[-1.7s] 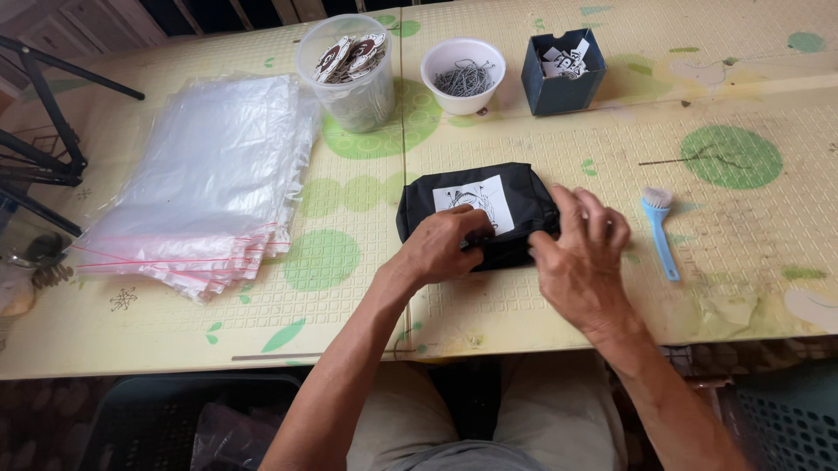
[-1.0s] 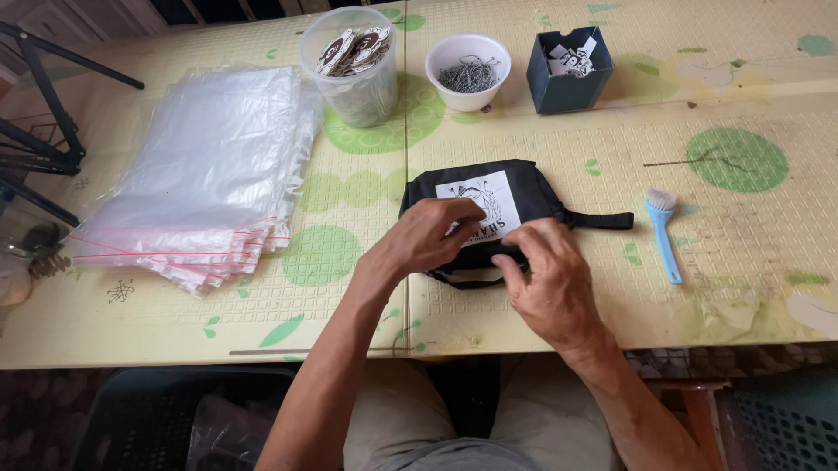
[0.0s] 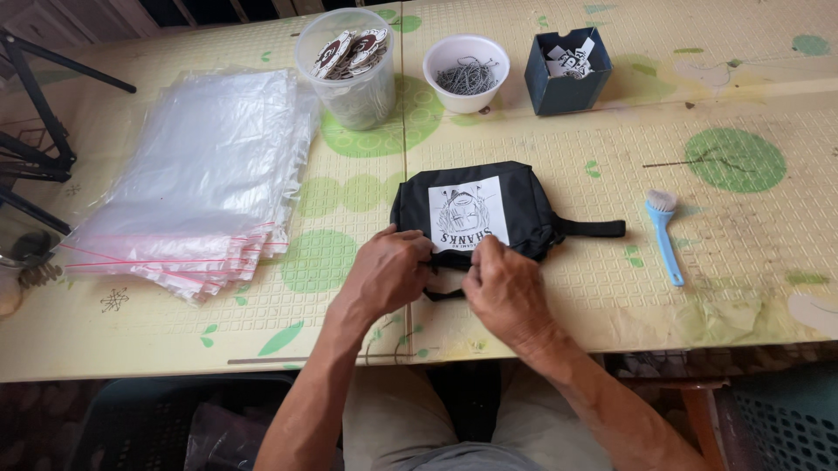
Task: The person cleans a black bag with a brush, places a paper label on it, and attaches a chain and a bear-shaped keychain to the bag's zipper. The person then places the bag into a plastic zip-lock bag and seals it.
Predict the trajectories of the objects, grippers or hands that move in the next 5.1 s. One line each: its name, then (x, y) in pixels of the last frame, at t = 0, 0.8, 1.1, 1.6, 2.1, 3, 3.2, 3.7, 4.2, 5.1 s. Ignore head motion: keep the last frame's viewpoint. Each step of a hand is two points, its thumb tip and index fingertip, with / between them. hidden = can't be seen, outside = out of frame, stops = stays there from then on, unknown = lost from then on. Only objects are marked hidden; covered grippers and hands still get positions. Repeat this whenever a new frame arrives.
black zip pouch with white print: (473, 216) (479, 216) (482, 215) (465, 221) (471, 223) (463, 233) (471, 230) stops
small metal ball chain: hidden hidden hidden hidden hidden hidden hidden hidden (492, 16) (483, 167)
left hand: (422, 271)/(429, 265) (435, 278)/(436, 256) (442, 272)/(446, 270) (421, 270)/(423, 270) (444, 273)/(447, 273) (503, 221)/(483, 210) (498, 215)/(474, 201) (488, 200)/(469, 191) (451, 124)/(456, 139) (472, 152)/(458, 148)
right hand: (473, 273)/(477, 266) (443, 264)/(451, 260) (464, 273)/(471, 266) (533, 264)/(546, 258) (539, 269)/(534, 263) (495, 120)/(492, 120) (478, 67)/(476, 67) (462, 71)/(454, 73) (490, 26)/(495, 21) (484, 160)/(484, 151)

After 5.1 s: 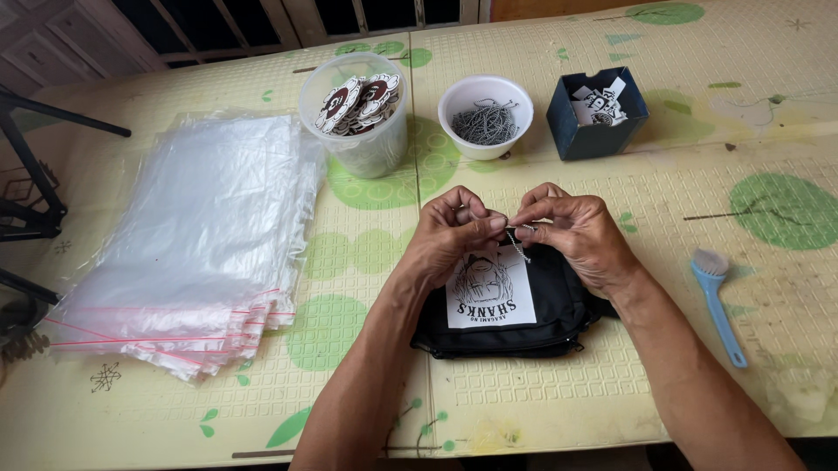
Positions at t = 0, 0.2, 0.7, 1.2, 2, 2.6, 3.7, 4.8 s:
small metal ball chain: (515, 238) (513, 236) (511, 230) (510, 237) (510, 226) (500, 229) (557, 257) (600, 353)
left hand: (502, 222)/(484, 215) (497, 215)/(479, 210) (509, 216)/(489, 211) (512, 215)/(488, 211) (503, 216)/(480, 218) (497, 217)/(478, 220) (551, 255)/(525, 248) (579, 360)/(573, 352)
right hand: (516, 230)/(515, 220) (519, 230)/(512, 221) (509, 220)/(510, 217) (506, 219)/(507, 216) (500, 235)/(498, 215) (513, 221)/(505, 224) (547, 265)/(552, 252) (600, 355)/(603, 356)

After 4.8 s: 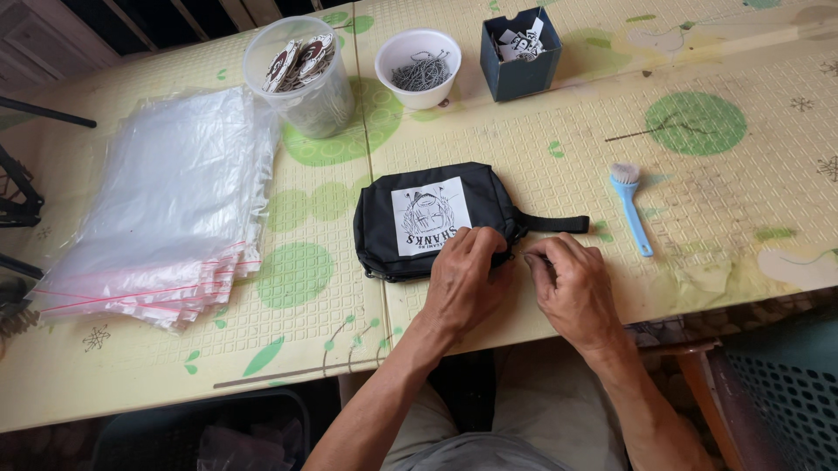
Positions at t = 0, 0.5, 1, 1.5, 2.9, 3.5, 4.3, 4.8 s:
small metal ball chain: (526, 255) (520, 253) (512, 254) hidden (513, 260) (511, 256) (504, 255) (504, 254)
left hand: (509, 263)/(499, 253) (503, 255)/(499, 254) (501, 255)/(498, 252) (498, 262)/(499, 253) (495, 271)/(491, 268) (500, 267)/(491, 255) (496, 251)/(486, 238) (495, 257)/(494, 243)
right hand: (527, 257)/(528, 256) (525, 254)/(526, 255) (522, 252)/(518, 256) (512, 259)/(506, 262) (518, 256)/(518, 262) (516, 252)/(513, 259) (508, 255)/(511, 262) (508, 257)/(508, 263)

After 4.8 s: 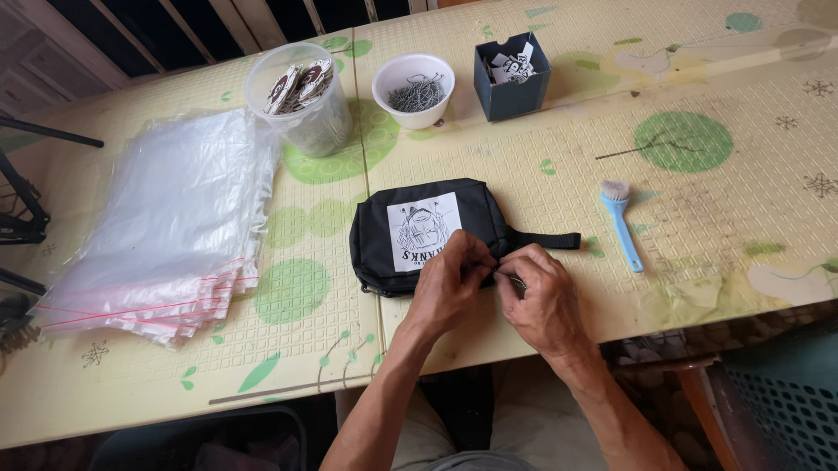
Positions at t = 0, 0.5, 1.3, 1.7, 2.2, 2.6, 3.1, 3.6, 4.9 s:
left hand: (487, 272)/(485, 258) (486, 273)/(483, 254) (483, 265)/(480, 252) (484, 264)/(480, 251) (480, 260)/(478, 249) (482, 263)/(482, 255) (480, 260)/(485, 253) (481, 265)/(475, 254) (257, 93)/(269, 88)
right hand: (499, 272)/(499, 278) (494, 270)/(496, 276) (493, 276)/(499, 264) (491, 270)/(492, 261) (492, 267)/(490, 269) stops

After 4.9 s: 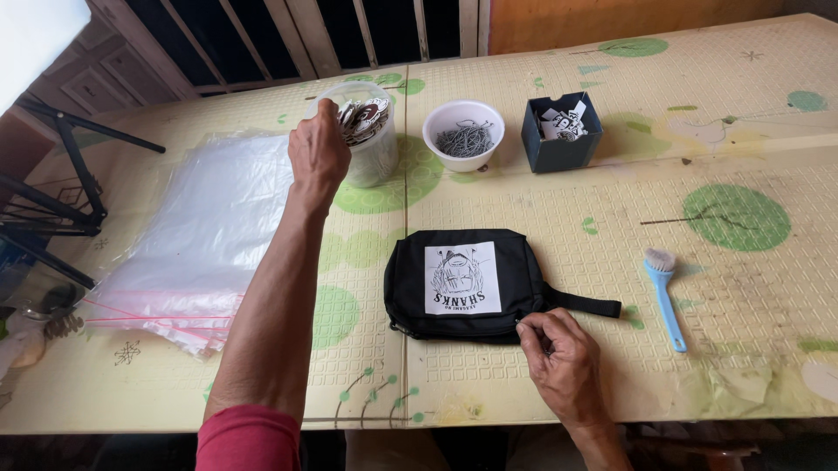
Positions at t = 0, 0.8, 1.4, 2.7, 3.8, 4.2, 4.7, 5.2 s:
brown and white bear keychain: hidden (487, 294) (501, 317) (510, 337) (510, 304) (510, 307) stops
left hand: (318, 127)/(330, 123) (480, 301)/(475, 292) (487, 326)/(493, 323) (521, 361)/(514, 336) (520, 323)/(519, 322) (515, 319)/(516, 321) (515, 325)/(514, 317) (502, 317)/(512, 287)

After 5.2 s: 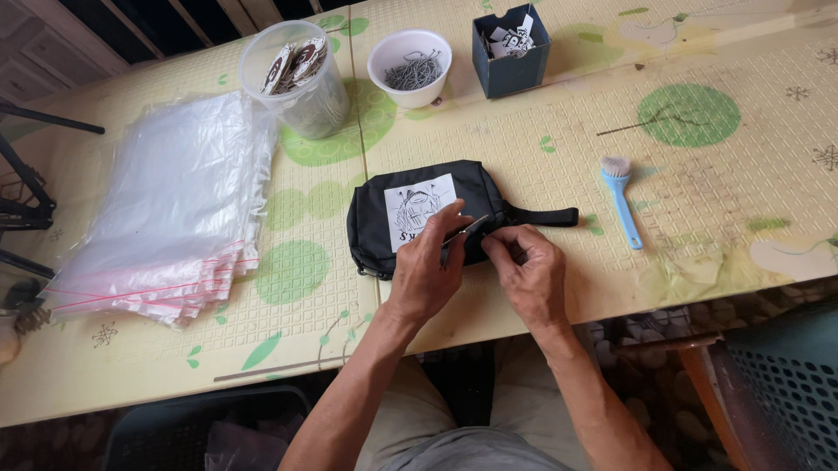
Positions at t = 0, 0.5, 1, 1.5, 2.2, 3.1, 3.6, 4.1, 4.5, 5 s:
small metal ball chain: hidden hidden hidden hidden hidden (497, 242) (491, 240) (497, 240) (497, 261) (497, 261)
brown and white bear keychain: (466, 230) (484, 223) (486, 229) (476, 243) (475, 218) (484, 240) stops
left hand: (459, 237)/(462, 204) (469, 239)/(485, 229) (467, 245)/(490, 238) (471, 238)/(473, 223) (484, 241)/(485, 244) (487, 245)/(491, 232) stops
right hand: (486, 239)/(487, 241) (491, 233)/(491, 233) (496, 233)/(494, 232) (491, 240)/(489, 240) (495, 248)/(491, 244) (503, 243)/(497, 242) (496, 237)/(495, 225) (503, 228)/(499, 224) (505, 260)/(499, 251) (501, 260)/(497, 257)

